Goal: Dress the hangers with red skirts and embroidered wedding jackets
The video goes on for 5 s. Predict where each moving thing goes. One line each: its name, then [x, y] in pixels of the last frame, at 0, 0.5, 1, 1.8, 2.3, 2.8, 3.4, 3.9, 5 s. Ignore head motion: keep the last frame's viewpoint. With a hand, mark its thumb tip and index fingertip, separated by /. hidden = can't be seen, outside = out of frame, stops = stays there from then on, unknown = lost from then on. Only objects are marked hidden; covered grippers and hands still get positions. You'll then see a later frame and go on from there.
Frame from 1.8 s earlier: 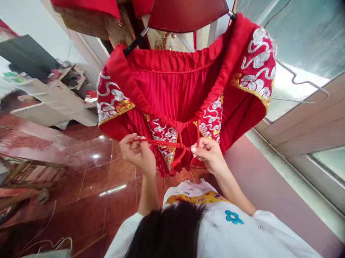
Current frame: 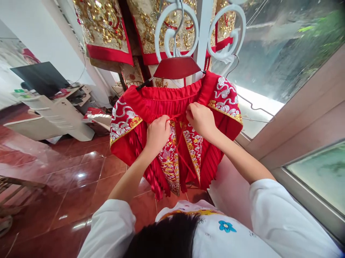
left hand: [168, 121]/[170, 121] [170, 114]/[168, 113] [151, 121]/[151, 123] [179, 109]/[179, 110] [164, 113]/[163, 114] [169, 102]/[165, 102] [164, 110]/[163, 108] [163, 111]/[158, 113] [130, 89]/[132, 92]
right hand: [187, 112]/[187, 112] [192, 113]/[192, 115] [206, 110]/[207, 111] [183, 103]/[181, 110] [198, 108]/[197, 109] [195, 100]/[199, 101] [197, 107]/[203, 109] [214, 97]/[223, 104] [244, 76]/[253, 94]

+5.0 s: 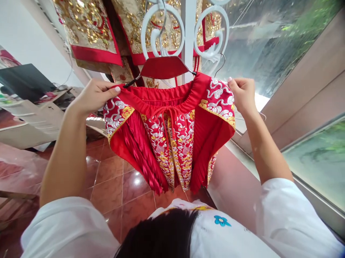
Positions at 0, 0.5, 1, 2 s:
red pleated embroidered skirt: [171, 130] [170, 131] [166, 131] [160, 124]
left hand: [120, 91]/[123, 93] [117, 87]/[120, 86] [111, 78]/[111, 82] unknown

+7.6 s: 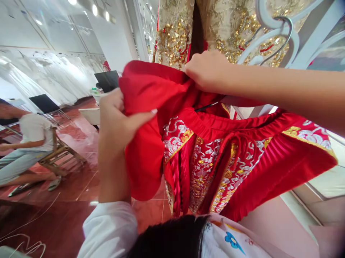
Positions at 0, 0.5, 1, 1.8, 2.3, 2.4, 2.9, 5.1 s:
red pleated embroidered skirt: [232, 161] [232, 161] [232, 161] [237, 167] [231, 171] [231, 171] [231, 171] [238, 171]
red embroidered wedding jacket: [151, 118] [183, 149] [179, 152] [173, 139] [168, 135] [168, 136] [168, 138] [184, 155]
left hand: [157, 111]/[151, 104] [208, 196]/[204, 191] [208, 106]/[206, 95] [207, 94]/[204, 92] [211, 104]/[208, 108] [211, 104]/[207, 109] [214, 104]/[212, 103] [313, 116]/[298, 113]

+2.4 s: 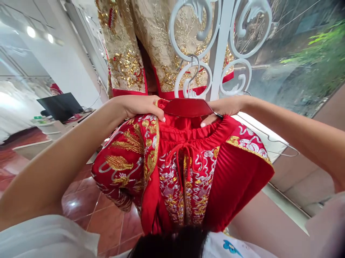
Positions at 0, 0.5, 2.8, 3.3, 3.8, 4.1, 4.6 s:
red pleated embroidered skirt: [197, 172] [197, 172] [200, 171] [212, 173] [229, 176] [245, 179] [231, 188]
red embroidered wedding jacket: [129, 158] [130, 160] [149, 173] [161, 175] [174, 178] [185, 180] outside
left hand: [164, 119]/[165, 123] [166, 120]/[168, 117] [230, 117]/[225, 115] unknown
right hand: [201, 127]/[195, 122] [208, 111]/[211, 116] unknown

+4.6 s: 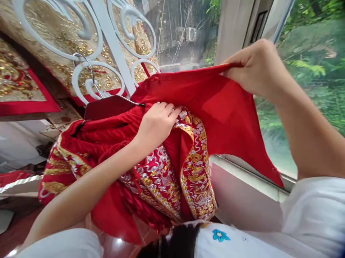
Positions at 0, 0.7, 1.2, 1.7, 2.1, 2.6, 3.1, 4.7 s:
red pleated embroidered skirt: [154, 168] [122, 184] stops
red embroidered wedding jacket: [216, 115] [78, 183] [71, 189] [64, 200] [55, 193] [89, 186] [95, 189] [153, 151]
left hand: [174, 119]/[179, 110] [71, 144]/[59, 128] [43, 113]/[28, 124] [24, 120]/[22, 134] [11, 104]/[2, 121] [62, 148]/[74, 128] [61, 139]/[76, 138] unknown
right hand: [225, 73]/[216, 80] [165, 146]/[166, 122] [171, 109]/[173, 109] [163, 106]/[161, 106] [155, 83]/[155, 88] [161, 119]/[154, 102] [169, 115]/[169, 112] [202, 152]/[200, 154]

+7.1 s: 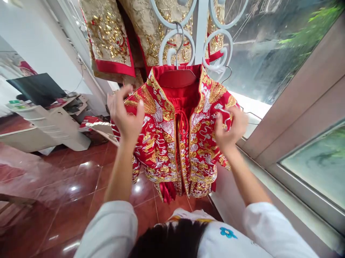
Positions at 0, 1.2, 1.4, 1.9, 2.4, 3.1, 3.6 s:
red embroidered wedding jacket: [178, 136] [178, 134] [177, 128] [171, 127] [172, 129] [174, 132] [172, 134]
right hand: [212, 115]/[217, 114] [180, 151]/[181, 152] [179, 144]/[179, 145] [222, 154]/[230, 146] [206, 178]/[205, 179] [194, 191]/[195, 187] [195, 195]/[197, 191]

